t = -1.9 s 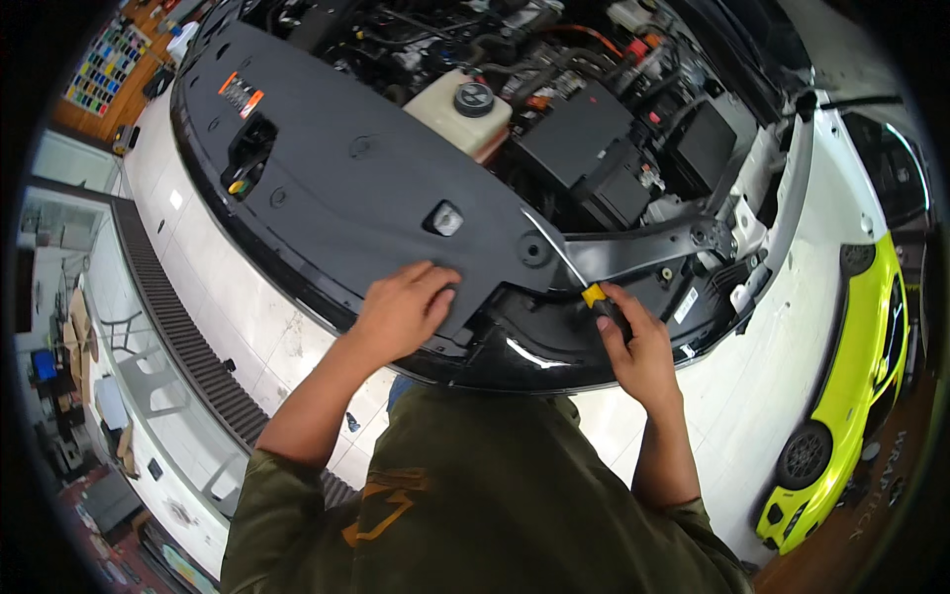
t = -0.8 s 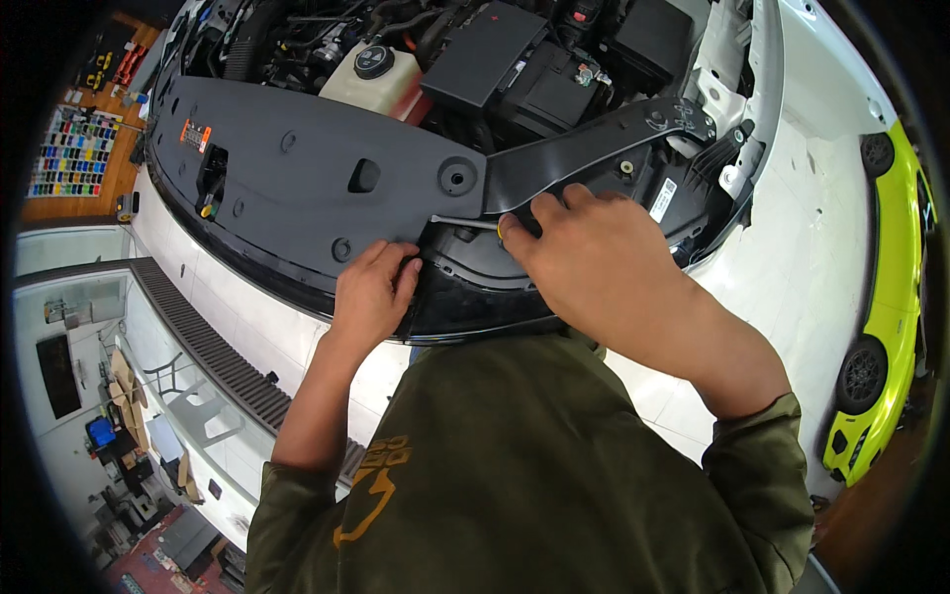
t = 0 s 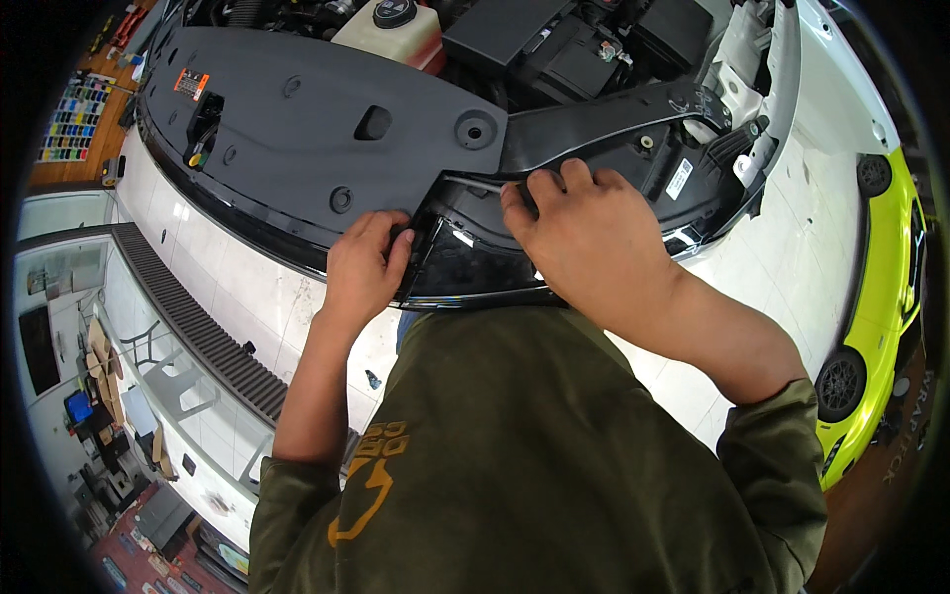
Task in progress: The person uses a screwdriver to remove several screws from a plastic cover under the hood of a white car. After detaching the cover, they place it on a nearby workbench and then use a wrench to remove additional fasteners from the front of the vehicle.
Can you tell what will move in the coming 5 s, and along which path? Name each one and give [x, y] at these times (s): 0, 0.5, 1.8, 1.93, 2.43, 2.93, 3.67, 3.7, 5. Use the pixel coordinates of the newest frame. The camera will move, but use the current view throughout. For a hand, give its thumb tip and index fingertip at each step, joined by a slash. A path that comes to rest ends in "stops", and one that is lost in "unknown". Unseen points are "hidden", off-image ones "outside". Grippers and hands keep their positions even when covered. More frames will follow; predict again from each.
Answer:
flathead screwdriver with yellow and black handle: [497, 189] [457, 175] [478, 151] [473, 153] [464, 153] [457, 150] [464, 136] [465, 135] [373, 193]
left hand: [406, 234]/[401, 221] [408, 233]/[403, 222] [449, 251]/[417, 232] [445, 263]/[415, 240] [436, 267]/[411, 239] [434, 259]/[411, 241] [458, 251]/[434, 237] [463, 248]/[442, 235] [287, 156]/[300, 147]
right hand: [550, 229]/[537, 197] [524, 209]/[512, 190] [504, 129]/[485, 121] [500, 130]/[488, 125] [492, 124]/[479, 125] [477, 128]/[466, 122] [474, 122]/[474, 109] [475, 120]/[476, 106] [372, 245]/[391, 203]

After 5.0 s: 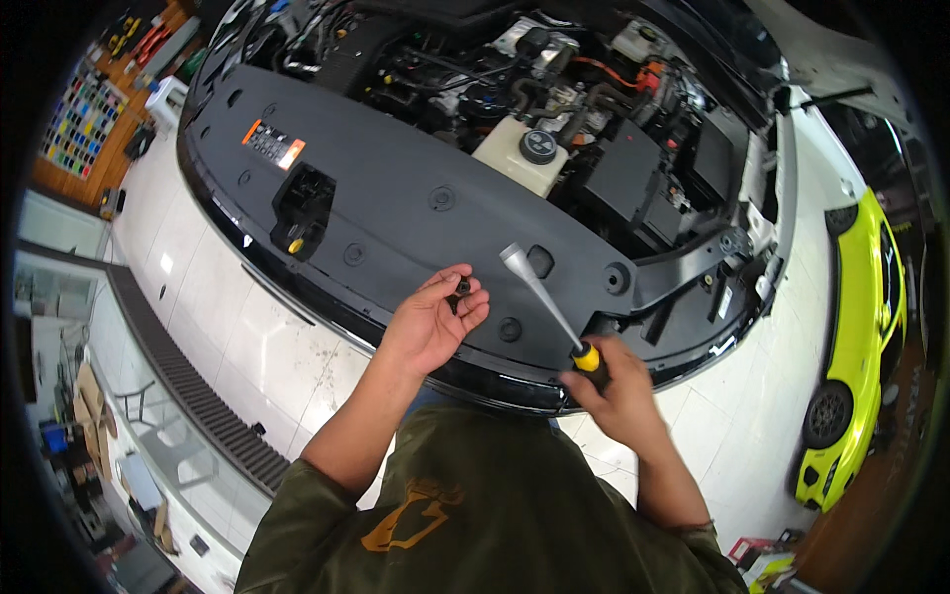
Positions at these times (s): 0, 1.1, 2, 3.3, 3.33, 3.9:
flathead screwdriver with yellow and black handle: [568, 333] [559, 261] [494, 266] [492, 249] [497, 252] [502, 254]
black plastic push clip: [462, 290] [506, 265] [475, 300] hidden hidden hidden
left hand: [453, 277]/[464, 270] [491, 258]/[501, 251] [466, 283]/[477, 281] [441, 220]/[450, 199] [441, 216]/[451, 195] [438, 207]/[452, 196]
right hand: [571, 375]/[585, 343] [518, 287]/[535, 276] [478, 314]/[496, 291] [518, 283]/[511, 252] [521, 282]/[516, 250] [525, 290]/[523, 259]

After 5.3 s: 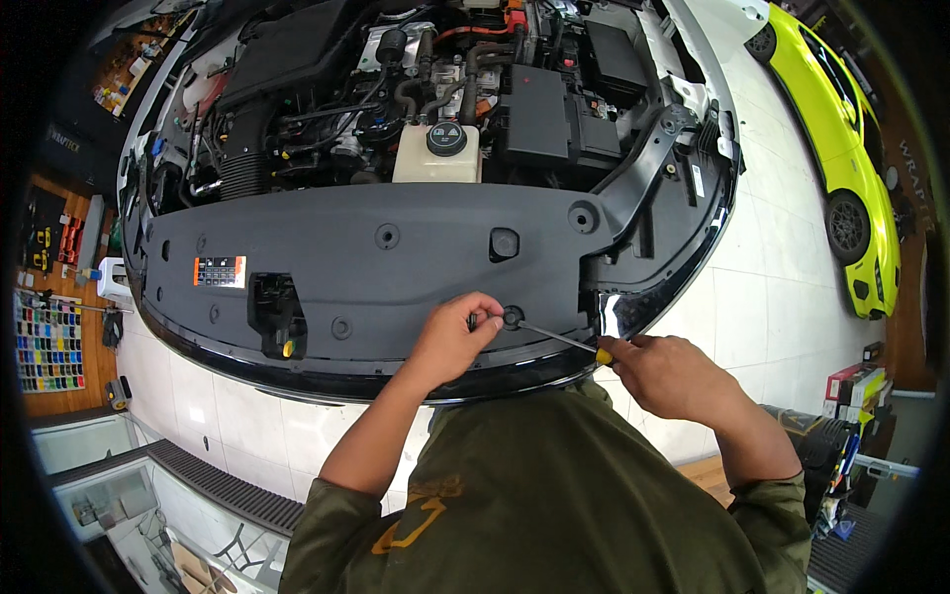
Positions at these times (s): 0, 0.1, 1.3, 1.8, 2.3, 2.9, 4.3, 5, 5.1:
flathead screwdriver with yellow and black handle: [588, 347] [588, 350] [581, 329] [596, 324] [588, 306] [582, 296] [472, 322] [433, 280] [432, 279]
black plastic push clip: [512, 316] [512, 316] [515, 317] hidden hidden hidden [443, 356] [411, 336] [408, 334]
left hand: [501, 320]/[499, 312] [505, 327]/[502, 314] [505, 326]/[503, 313] [510, 328]/[510, 316] [494, 334]/[499, 314] [490, 338]/[491, 318] [438, 329]/[447, 323] [391, 334]/[404, 333] [388, 337]/[398, 333]
right hand: [628, 372]/[612, 338] [628, 375]/[611, 340] [624, 350]/[614, 337] [625, 334]/[609, 317] [614, 316]/[609, 310] [618, 300]/[595, 284] [510, 339]/[506, 312] [412, 331]/[410, 321] [410, 330]/[407, 321]

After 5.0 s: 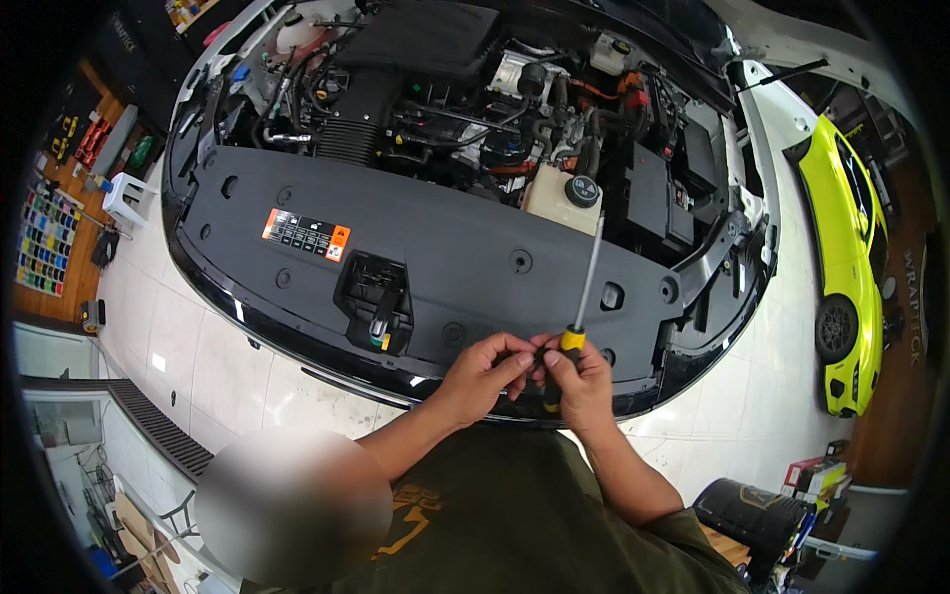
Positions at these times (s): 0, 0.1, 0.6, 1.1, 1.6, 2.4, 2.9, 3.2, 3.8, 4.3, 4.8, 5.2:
flathead screwdriver with yellow and black handle: [579, 315] [578, 314] [593, 328] [493, 379] [540, 338] [507, 393] [509, 393] [506, 389] [508, 376] [515, 362] stops
black plastic push clip: [537, 358] [534, 356] [553, 373] [503, 412] hidden hidden hidden hidden hidden hidden hidden hidden
left hand: [525, 353]/[534, 354] [520, 355]/[527, 353] [550, 366]/[550, 355] [504, 376]/[515, 360] [419, 345]/[437, 347] [441, 331]/[448, 318] [452, 348]/[458, 333] [454, 343]/[456, 331] [451, 346]/[454, 330] [447, 335]/[454, 323] [444, 342]/[448, 332] [446, 341]/[447, 330]
right hand: [548, 353]/[546, 344] [547, 353]/[543, 344] [561, 366]/[566, 359] [516, 399]/[521, 373] [554, 378]/[556, 340] [526, 437]/[519, 395] [530, 434]/[517, 393] [527, 428]/[513, 388] [524, 398]/[511, 372] [547, 398]/[525, 366] [544, 402]/[526, 371] [546, 389]/[531, 366]

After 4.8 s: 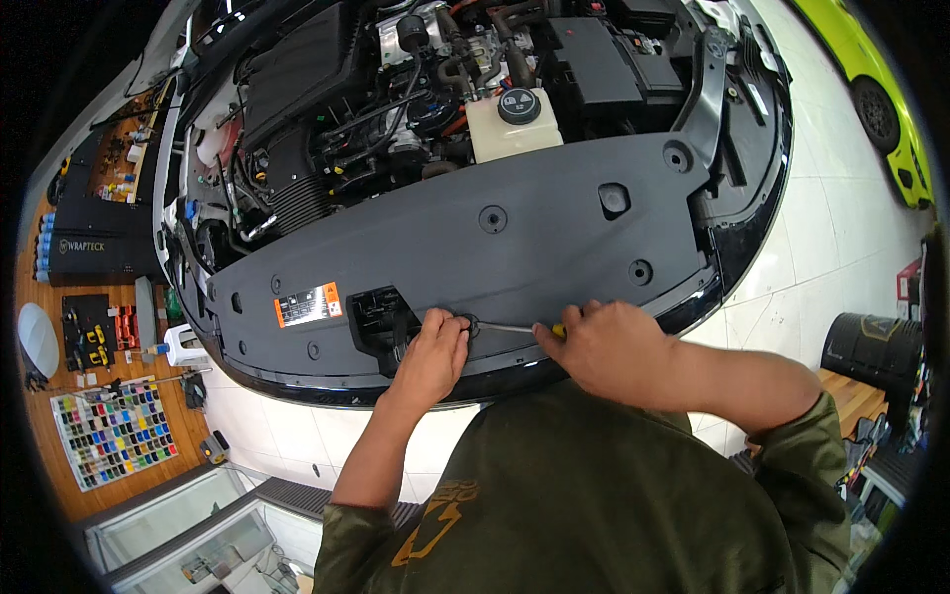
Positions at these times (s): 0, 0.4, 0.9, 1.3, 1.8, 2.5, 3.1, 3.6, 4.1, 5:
flathead screwdriver with yellow and black handle: [537, 330] [541, 321] [528, 332] [536, 346] [525, 306] [533, 303] [545, 302] [359, 351] [364, 379] [371, 376]
black plastic push clip: [471, 325] [472, 323] [475, 324] [473, 324] [473, 321] [433, 334] [400, 345] hidden hidden hidden
left hand: [465, 336]/[464, 323] [467, 332]/[464, 322] [470, 333]/[470, 318] [465, 335]/[465, 321] [467, 336]/[464, 319] [477, 333]/[467, 314] [388, 343]/[390, 340] [279, 356]/[282, 353] [332, 360]/[328, 345] [331, 355]/[328, 344]
right hand: [580, 358]/[550, 332] [579, 341]/[556, 321] [568, 358]/[540, 330] [574, 377]/[552, 341] [570, 310]/[538, 300] [573, 303]/[541, 298] [579, 326]/[544, 291] [388, 375]/[366, 348] [382, 408]/[367, 377] [393, 408]/[371, 377]

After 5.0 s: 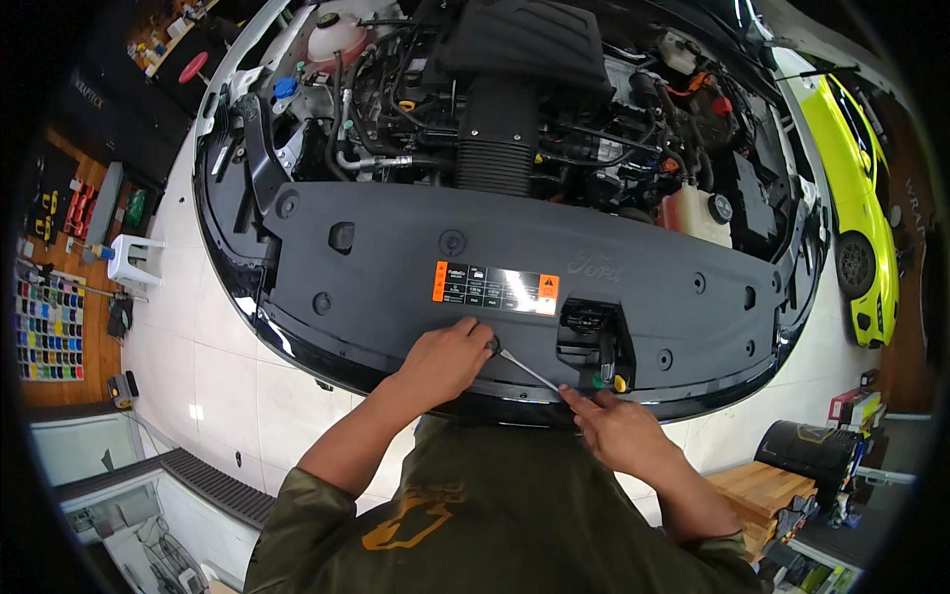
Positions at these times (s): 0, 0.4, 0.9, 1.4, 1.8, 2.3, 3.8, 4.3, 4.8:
flathead screwdriver with yellow and black handle: [560, 391] [556, 383] [562, 376] [558, 353] [550, 352] [551, 348] [374, 338] [369, 347] [378, 352]
left hand: [488, 356]/[483, 341] [491, 354]/[483, 339] [488, 355]/[480, 342] [478, 347]/[470, 340] [476, 353]/[469, 344] [475, 354]/[468, 339] [318, 308]/[323, 312] [330, 319]/[336, 308] [327, 313]/[335, 301]
right hand: [585, 427]/[561, 391] [581, 402]/[559, 375] [587, 401]/[570, 374] [592, 377]/[566, 353] [585, 372]/[553, 350] [589, 362]/[555, 346] [400, 376]/[386, 339] [393, 391]/[380, 348] [403, 393]/[383, 350]

